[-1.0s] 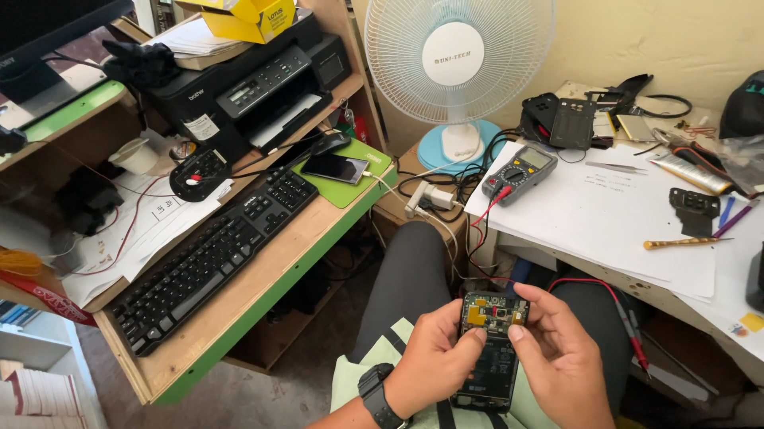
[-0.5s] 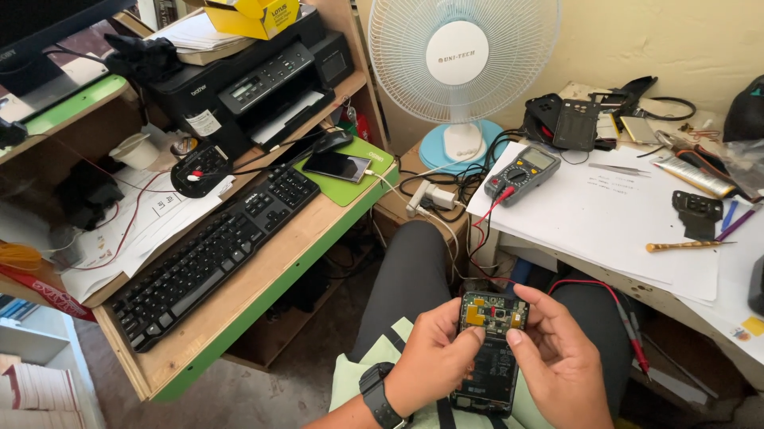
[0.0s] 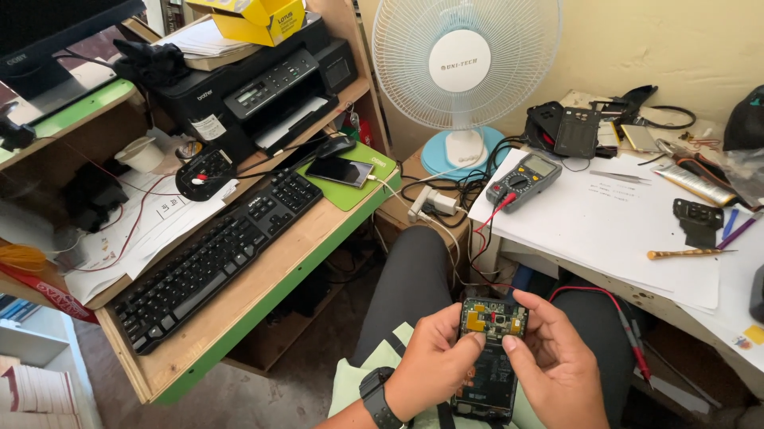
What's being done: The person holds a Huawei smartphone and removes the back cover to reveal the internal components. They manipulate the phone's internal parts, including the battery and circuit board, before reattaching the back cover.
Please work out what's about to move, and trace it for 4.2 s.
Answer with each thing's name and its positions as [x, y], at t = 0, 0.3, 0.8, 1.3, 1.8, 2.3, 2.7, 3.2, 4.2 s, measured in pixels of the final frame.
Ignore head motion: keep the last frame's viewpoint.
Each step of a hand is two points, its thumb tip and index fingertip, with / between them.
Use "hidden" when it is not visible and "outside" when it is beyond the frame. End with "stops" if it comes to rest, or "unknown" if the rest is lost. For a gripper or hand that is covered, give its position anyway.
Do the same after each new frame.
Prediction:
black Huawei smartphone: [489, 359] [491, 361] [466, 313] [479, 321] [444, 342] stops
left hand: [481, 331]/[500, 315] [488, 333]/[502, 312] [452, 293]/[458, 282] [403, 287]/[479, 266] [386, 315]/[468, 302] [391, 310]/[462, 306] [389, 312]/[462, 302] [394, 310]/[461, 302] [394, 297]/[443, 312]
right hand: [508, 340]/[516, 296] [507, 341]/[516, 299] [445, 361]/[471, 295] [529, 354]/[468, 332] [494, 366]/[449, 354] [491, 360]/[464, 318] [495, 352]/[443, 321] [500, 340]/[440, 333] [487, 346]/[445, 322]

